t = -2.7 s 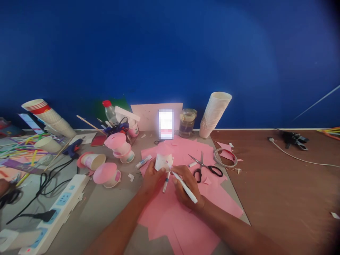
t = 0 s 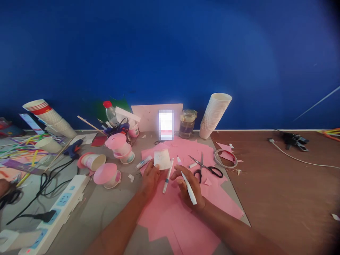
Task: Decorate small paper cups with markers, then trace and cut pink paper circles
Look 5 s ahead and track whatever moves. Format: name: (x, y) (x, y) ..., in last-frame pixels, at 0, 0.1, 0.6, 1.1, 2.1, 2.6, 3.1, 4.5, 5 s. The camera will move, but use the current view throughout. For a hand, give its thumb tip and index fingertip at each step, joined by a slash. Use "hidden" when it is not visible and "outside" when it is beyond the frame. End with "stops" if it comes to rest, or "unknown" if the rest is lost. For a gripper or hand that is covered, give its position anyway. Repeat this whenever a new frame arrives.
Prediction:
small white paper cup with pink top: (162, 159) (162, 158) (160, 157) (158, 161) (148, 145) (144, 139) stops
white marker with pink tip: (189, 188) (188, 188) (187, 182) (185, 184) (183, 183) (183, 182) (183, 182) (182, 181) (181, 179)
right hand: (180, 180)/(175, 167) (179, 177)/(175, 167) (179, 173)/(177, 166) (179, 175)/(176, 167) (177, 174)/(174, 167) (177, 173)/(175, 164) (177, 174)/(174, 166) (175, 172)/(172, 166) (175, 172)/(171, 164)

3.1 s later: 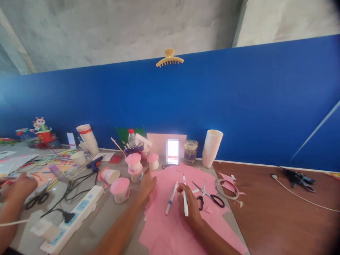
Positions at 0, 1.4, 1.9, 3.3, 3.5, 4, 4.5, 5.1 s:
left hand: (155, 176)/(155, 167) (149, 186)/(153, 180) (148, 186)/(152, 179) (153, 187)/(156, 179) (152, 187)/(156, 178) (155, 189)/(158, 183) (152, 187)/(158, 185) (126, 190)/(117, 182)

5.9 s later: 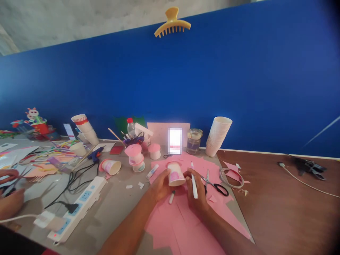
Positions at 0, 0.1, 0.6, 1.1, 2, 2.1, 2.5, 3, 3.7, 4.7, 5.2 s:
white marker with pink tip: (194, 186) (192, 188) (193, 193) (191, 189) stops
left hand: (171, 169)/(178, 168) (170, 167)/(179, 168) (166, 167)/(174, 167) (168, 166)/(174, 168) (170, 169)/(175, 169) (170, 169)/(175, 169) (170, 169)/(174, 169) (171, 169)/(174, 169) stops
right hand: (188, 178)/(187, 170) (186, 179)/(184, 172) (186, 188)/(181, 175) (185, 186)/(180, 176) (184, 186)/(181, 182) (184, 185)/(181, 181) stops

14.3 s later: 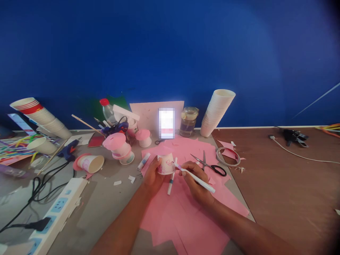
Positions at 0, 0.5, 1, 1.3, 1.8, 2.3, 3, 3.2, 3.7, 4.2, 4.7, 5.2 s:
white marker with pink tip: (195, 178) (192, 184) (195, 179) (193, 180) (191, 185) (188, 188) (187, 189) (187, 190) (191, 189) (193, 188) (193, 183) (193, 183)
left hand: (161, 157)/(166, 157) (162, 158)/(166, 158) (162, 157)/(165, 157) (160, 156)/(165, 154) (158, 155)/(165, 155) (157, 155)/(165, 153) (153, 154)/(167, 156) (154, 154)/(168, 156) (156, 154)/(166, 157) (159, 156)/(165, 157) (161, 157)/(169, 159) (161, 157)/(167, 161)
right hand: (184, 171)/(182, 170) (182, 177)/(179, 175) (186, 171)/(183, 165) (184, 172)/(180, 165) (182, 177)/(178, 167) (179, 180)/(176, 168) (179, 183)/(175, 172) (179, 183)/(175, 172) (182, 182)/(178, 170) (182, 178)/(177, 173) stops

